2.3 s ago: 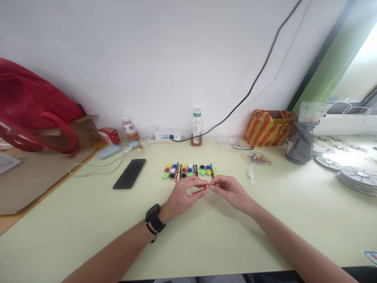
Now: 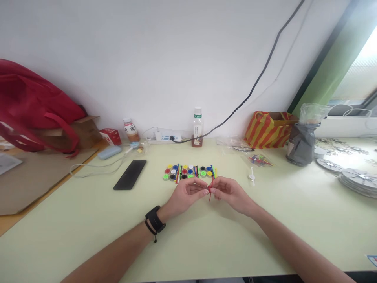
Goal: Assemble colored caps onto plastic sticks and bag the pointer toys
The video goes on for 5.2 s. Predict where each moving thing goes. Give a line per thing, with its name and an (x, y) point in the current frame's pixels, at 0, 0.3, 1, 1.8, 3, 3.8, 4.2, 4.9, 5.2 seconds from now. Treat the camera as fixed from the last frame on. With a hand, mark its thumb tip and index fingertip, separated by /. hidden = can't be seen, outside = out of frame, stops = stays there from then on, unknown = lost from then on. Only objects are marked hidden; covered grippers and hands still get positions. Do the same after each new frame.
red cap-and-stick pointer: (210, 189) (216, 184) (234, 176) (249, 175) stops
yellow round cap: (210, 174) (210, 174) (210, 174) (210, 174) (210, 174) (210, 174) (210, 174) (206, 193) (204, 194)
yellow plastic stick: (216, 172) (216, 172) (216, 172) (216, 176) (222, 174) (219, 173) (219, 172) (214, 191) (214, 191)
left hand: (209, 193)/(208, 189) (209, 193)/(209, 185) (207, 193)/(209, 193) (207, 198)/(209, 202) (207, 200)/(210, 204) (207, 201)/(210, 204) (207, 200)/(210, 204) (207, 200)/(210, 190) (208, 200)/(206, 195)
right hand: (211, 190)/(211, 191) (217, 182)/(216, 184) (237, 177)/(237, 180) (226, 181)/(217, 177) (228, 176)/(227, 179) (225, 177)/(224, 178) (225, 175)/(224, 176) (221, 192)/(220, 196) (219, 194)/(211, 194)

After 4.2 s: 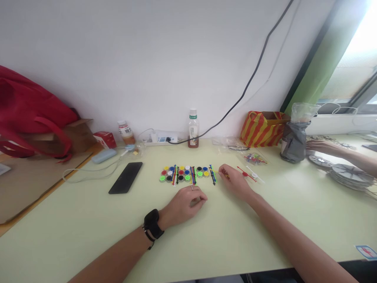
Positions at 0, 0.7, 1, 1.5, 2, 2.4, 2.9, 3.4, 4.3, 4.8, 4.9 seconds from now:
yellow round cap: (206, 174) (203, 193) (200, 195) (200, 185) (201, 186) (202, 187) (202, 193) (205, 187) (205, 186) (205, 189) (205, 189)
yellow plastic stick: (214, 172) (209, 191) (208, 192) (210, 191) (204, 187) (206, 186) (204, 191) (206, 193) (207, 187) (207, 192) (206, 192)
left hand: (204, 201)/(207, 204) (204, 201)/(207, 190) (205, 200)/(203, 196) (204, 191)/(205, 182) (204, 192)/(206, 184) (203, 191)/(205, 185) (204, 195)/(206, 192) (206, 194)/(206, 186) (205, 192)/(202, 187) (206, 196)/(205, 190) (208, 197)/(205, 187)
right hand: (222, 175)/(221, 176) (217, 192)/(217, 195) (216, 194)/(208, 195) (208, 188)/(211, 190) (207, 188)/(206, 189) (207, 187)/(207, 189) (209, 186)/(209, 186) (212, 180)/(210, 174) (209, 190)/(207, 187) (206, 191)/(206, 192) (206, 190)/(207, 193)

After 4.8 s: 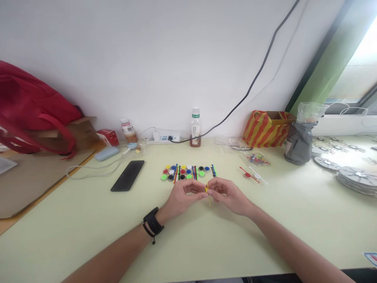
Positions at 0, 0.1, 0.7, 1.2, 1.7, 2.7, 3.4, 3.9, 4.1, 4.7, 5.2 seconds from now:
yellow round cap: (207, 189) (207, 189) (234, 176) (241, 176) (250, 176) stops
yellow plastic stick: (209, 193) (208, 192) (234, 174) (246, 168) (252, 177) stops
green round cap: (201, 174) (201, 174) (201, 174) (201, 174) (205, 192) (202, 191) (202, 186) (203, 185) (204, 187) (205, 190) (209, 194)
green plastic stick: (214, 171) (214, 171) (214, 171) (214, 171) (220, 177) (219, 181) (225, 175) (202, 183) (201, 187) (206, 190) (207, 199)
left hand: (208, 196)/(206, 190) (209, 197)/(207, 187) (203, 193)/(207, 190) (206, 196)/(207, 176) (205, 194)/(211, 191) (206, 195)/(204, 193) (206, 191)/(205, 184) (208, 193)/(209, 186) (208, 194)/(209, 184) (207, 195)/(208, 191) (210, 199)/(211, 196)
right hand: (208, 191)/(208, 192) (208, 190)/(209, 193) (239, 174)/(239, 178) (249, 175)/(246, 174) (225, 179)/(218, 179) (221, 177)/(218, 179) (224, 176)/(220, 175) (213, 189)/(201, 183) (212, 191)/(201, 182) (213, 187)/(208, 181) (214, 184)/(209, 178)

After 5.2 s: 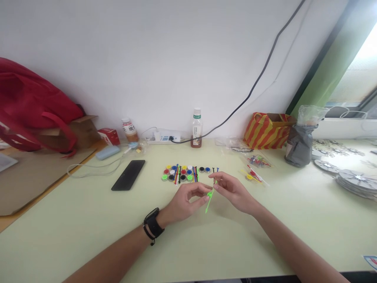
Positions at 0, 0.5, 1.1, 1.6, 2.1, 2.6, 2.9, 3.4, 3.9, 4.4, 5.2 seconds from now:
green round cap: (210, 194) (207, 187) (209, 189) (208, 191) (233, 180) (240, 180) (243, 180) (249, 180) stops
green plastic stick: (210, 199) (209, 192) (210, 193) (209, 191) (233, 179) (240, 176) (243, 175) (250, 180) stops
left hand: (210, 199)/(211, 197) (207, 191)/(205, 185) (208, 195)/(206, 189) (209, 197)/(207, 190) (207, 198)/(210, 195) (206, 199)/(209, 199) (208, 200)/(209, 201) (206, 201)/(209, 203) stops
right hand: (215, 185)/(210, 179) (217, 184)/(214, 188) (211, 190)/(212, 194) (209, 190)/(210, 192) (239, 177)/(238, 180) (238, 182)/(239, 183) (250, 181)/(250, 182) (224, 183)/(218, 180) (227, 179)/(224, 176) (225, 174)/(219, 175) (219, 180)/(215, 182)

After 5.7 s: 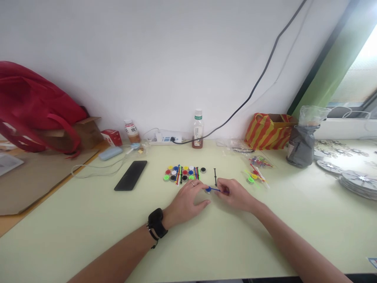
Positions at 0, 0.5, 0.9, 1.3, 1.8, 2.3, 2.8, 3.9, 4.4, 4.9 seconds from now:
blue round cap: (208, 189) (204, 197) (203, 193) (206, 191) (207, 193) (212, 195) (208, 186) stops
blue plastic stick: (214, 189) (215, 199) (212, 192) (207, 193) (209, 193) (213, 198) (209, 189) stops
left hand: (208, 202)/(211, 190) (208, 202)/(211, 195) (212, 198)/(208, 193) (213, 198)/(215, 191) (210, 199)/(212, 192) (212, 199)/(215, 195) (208, 191)/(206, 185) stops
right hand: (218, 192)/(224, 194) (216, 199)/(217, 205) (218, 193)/(215, 194) (213, 192)/(215, 191) (215, 188)/(215, 187) (217, 184)/(214, 181) (219, 182)/(227, 201) (217, 185)/(227, 203) (211, 191)/(209, 186) (217, 186)/(220, 193)

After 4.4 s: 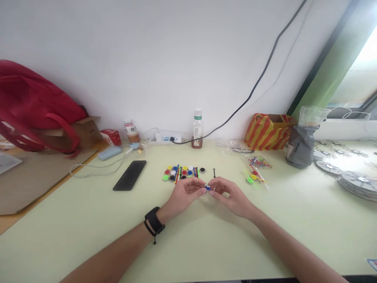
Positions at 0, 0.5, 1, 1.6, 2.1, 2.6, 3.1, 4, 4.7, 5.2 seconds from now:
blue round cap: (208, 188) (207, 186) (207, 186) (209, 189) (219, 178) (230, 181) (235, 181) (243, 181) stops
blue plastic stick: (210, 189) (209, 187) (208, 187) (209, 191) (216, 174) (228, 180) (234, 180) (245, 181) stops
black plastic stick: (214, 173) (214, 173) (214, 173) (214, 173) (214, 173) (214, 173) (214, 173) (215, 181) (214, 170) (209, 170)
left hand: (208, 191)/(206, 187) (207, 190)/(205, 185) (207, 190)/(205, 185) (208, 193)/(206, 187) (206, 190)/(206, 183) (207, 192)/(207, 191) (207, 198)/(209, 200) (208, 202)/(211, 205) (208, 205)/(211, 207) (207, 205)/(210, 208)
right hand: (211, 192)/(208, 186) (216, 186)/(219, 194) (213, 191)/(210, 174) (211, 191)/(211, 190) (221, 180)/(220, 180) (233, 182)/(233, 185) (235, 181)/(230, 175) (220, 182)/(212, 179) (217, 175)/(212, 176) (219, 180)/(210, 178)

